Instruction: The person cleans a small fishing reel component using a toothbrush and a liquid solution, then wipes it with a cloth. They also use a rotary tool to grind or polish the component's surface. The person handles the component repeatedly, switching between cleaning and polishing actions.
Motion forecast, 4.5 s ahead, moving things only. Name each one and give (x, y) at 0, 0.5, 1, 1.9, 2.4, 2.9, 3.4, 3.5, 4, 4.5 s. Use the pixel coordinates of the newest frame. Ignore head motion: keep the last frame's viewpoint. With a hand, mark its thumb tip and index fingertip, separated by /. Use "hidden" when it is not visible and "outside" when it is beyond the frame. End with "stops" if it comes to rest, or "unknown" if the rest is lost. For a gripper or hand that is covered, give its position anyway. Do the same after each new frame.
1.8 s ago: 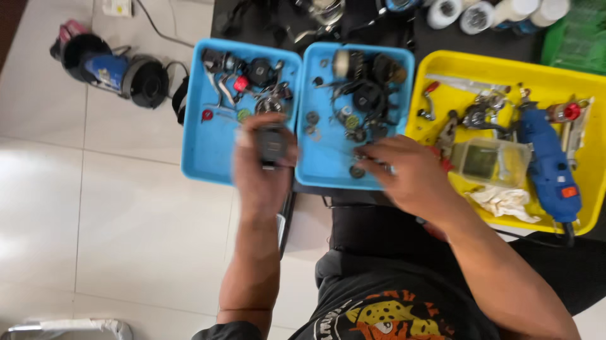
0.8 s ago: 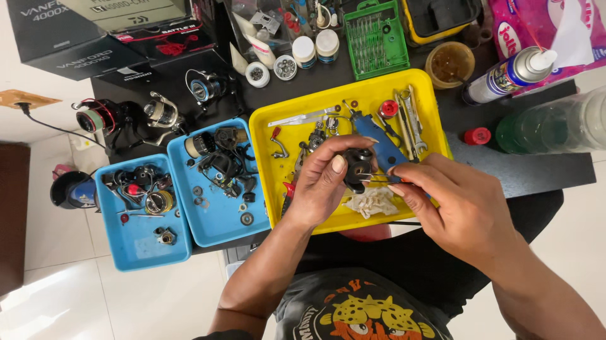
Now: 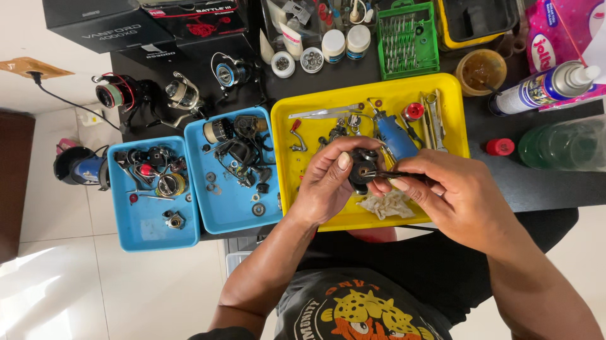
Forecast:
black round reel component: (364, 169) (368, 163) (356, 161) (320, 156) (326, 153) (337, 168) (338, 173) (337, 174) (325, 172) (338, 171)
dark metal tweezers: (394, 175) (399, 171) (399, 167) (372, 202) (346, 199) (362, 202) stops
yellow toothbrush: hidden hidden hidden hidden hidden hidden (477, 160) (489, 172) (397, 184) (382, 181)
left hand: (348, 161)/(369, 146) (354, 151)/(382, 142) (343, 146)/(370, 137) (309, 149)/(321, 133) (316, 151)/(326, 132) (336, 176)/(337, 153) (335, 182)/(334, 166) (335, 182)/(332, 167) (330, 183)/(324, 162) (337, 174)/(337, 158)
right hand: (398, 184)/(399, 178) (396, 179)/(395, 176) (393, 174)/(393, 175) (377, 212)/(374, 201) (354, 206)/(360, 205) (478, 163)/(484, 158) (478, 175)/(484, 178) (492, 186)/(502, 183) (419, 202)/(423, 193) (402, 195)/(404, 189)

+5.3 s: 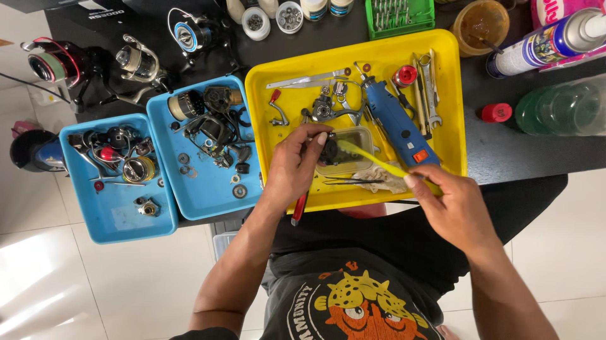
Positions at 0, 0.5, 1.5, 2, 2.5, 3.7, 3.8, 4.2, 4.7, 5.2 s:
yellow toothbrush: (381, 163) (383, 168) (380, 170) (377, 169) (374, 170) (467, 108) (471, 103) (452, 99) (433, 118) (433, 118)
left hand: (323, 137)/(330, 133) (323, 137)/(332, 131) (321, 136)/(327, 130) (320, 136)/(328, 129) (321, 136)/(327, 130) (323, 141)/(326, 139) (323, 141)/(326, 140) (317, 143)/(323, 139) (310, 142)/(317, 137) (315, 146)/(326, 140)
right hand: (407, 184)/(405, 177) (399, 185)/(396, 185) (397, 186)/(395, 188) (398, 182)/(395, 183) (395, 185)/(391, 186) (484, 134)/(485, 128) (475, 127)/(485, 121) (450, 118)/(468, 112) (382, 182)/(391, 180) (390, 193)/(392, 182)

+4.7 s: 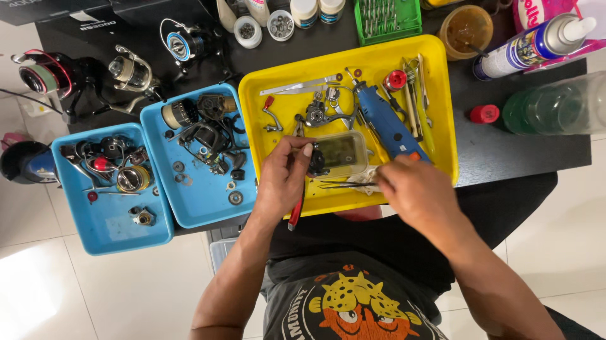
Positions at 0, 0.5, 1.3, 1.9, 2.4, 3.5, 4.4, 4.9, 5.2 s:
black round reel component: (316, 161) (321, 166) (346, 169) (361, 186) (344, 174) (353, 176) (347, 173) (334, 178) (323, 176)
crumpled white cloth: (365, 179) (369, 176) (358, 186) (376, 193) (384, 191) (370, 197) (366, 194) (424, 174) (453, 164)
left hand: (305, 148)/(312, 143) (310, 152)/(320, 145) (338, 170)/(343, 161) (363, 189)/(359, 182) (327, 159)/(338, 152) (346, 160)/(343, 163) (338, 147)/(338, 161) (325, 149)/(339, 158) (309, 151)/(328, 151)
right hand: (376, 185)/(385, 183) (385, 195)/(387, 185) (362, 182)/(364, 173) (365, 181)/(360, 185) (386, 185)/(379, 174) (360, 182)/(357, 183) (353, 181)/(351, 179) (418, 160)/(428, 143) (454, 146)/(471, 126)

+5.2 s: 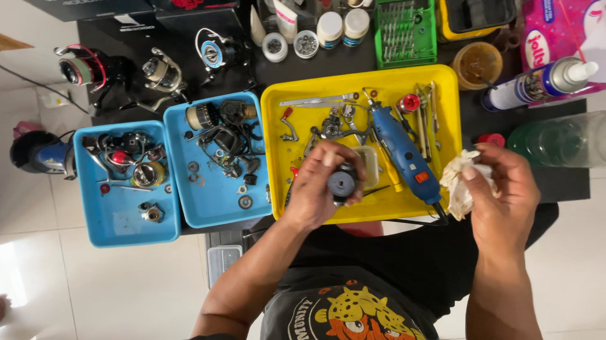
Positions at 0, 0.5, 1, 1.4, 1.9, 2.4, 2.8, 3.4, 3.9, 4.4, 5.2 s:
black round reel component: (342, 183) (327, 185) (353, 180) (353, 176) (345, 172) (356, 182) (364, 177) (316, 161) (372, 170) (383, 170) (346, 169)
crumpled white cloth: (464, 183) (429, 192) (383, 203) (384, 197) (410, 185) (428, 196) (394, 198) (425, 189) (401, 193) (390, 194) (390, 194)
left hand: (331, 158)/(348, 160) (315, 177)/(326, 167) (354, 185)/(348, 169) (352, 177)/(347, 168) (327, 153)/(344, 142) (342, 167)/(355, 151) (362, 177)/(356, 165) (298, 137)/(323, 144) (353, 134)/(380, 140) (364, 144)/(386, 140) (344, 177)/(350, 154)
right hand: (465, 167)/(482, 150) (422, 177)/(430, 173) (365, 186)/(365, 189) (363, 182)/(366, 183) (397, 166)/(403, 164) (418, 183)/(425, 175) (372, 184)/(378, 186) (418, 180)/(417, 168) (376, 203)/(402, 149) (379, 189)/(384, 147) (407, 174)/(415, 142)

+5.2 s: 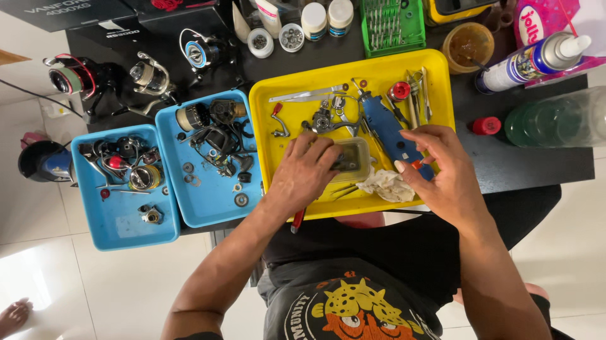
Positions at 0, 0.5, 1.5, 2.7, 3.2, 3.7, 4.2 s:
black round reel component: (337, 162) (331, 162) (326, 158) (309, 161) (322, 166) stops
yellow toothbrush: (423, 109) (423, 109) (423, 109) (349, 160) (366, 172) (376, 172) (368, 175)
left hand: (337, 171)/(341, 147) (342, 172)/(336, 145) (332, 170)/(327, 146) (316, 171)/(312, 145) (329, 173)/(328, 153) stops
right hand: (397, 165)/(404, 132) (457, 132)/(461, 124) (438, 119)/(447, 118) (376, 168)/(372, 164) (382, 183)/(373, 172) (386, 185)/(380, 175) (379, 188)/(371, 178)

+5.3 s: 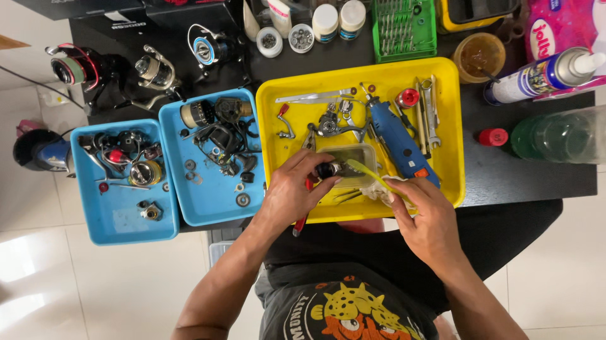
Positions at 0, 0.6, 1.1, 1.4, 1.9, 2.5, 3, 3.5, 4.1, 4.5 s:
yellow toothbrush: (382, 181) (380, 169) (366, 164) (380, 176) (380, 183) stops
right hand: (391, 193)/(383, 182) (397, 184)/(392, 172) (382, 180)/(379, 176) (400, 193)/(389, 180) (397, 195)/(385, 184) (395, 198)/(383, 186) (391, 197)/(382, 184) (397, 196)/(386, 181) stops

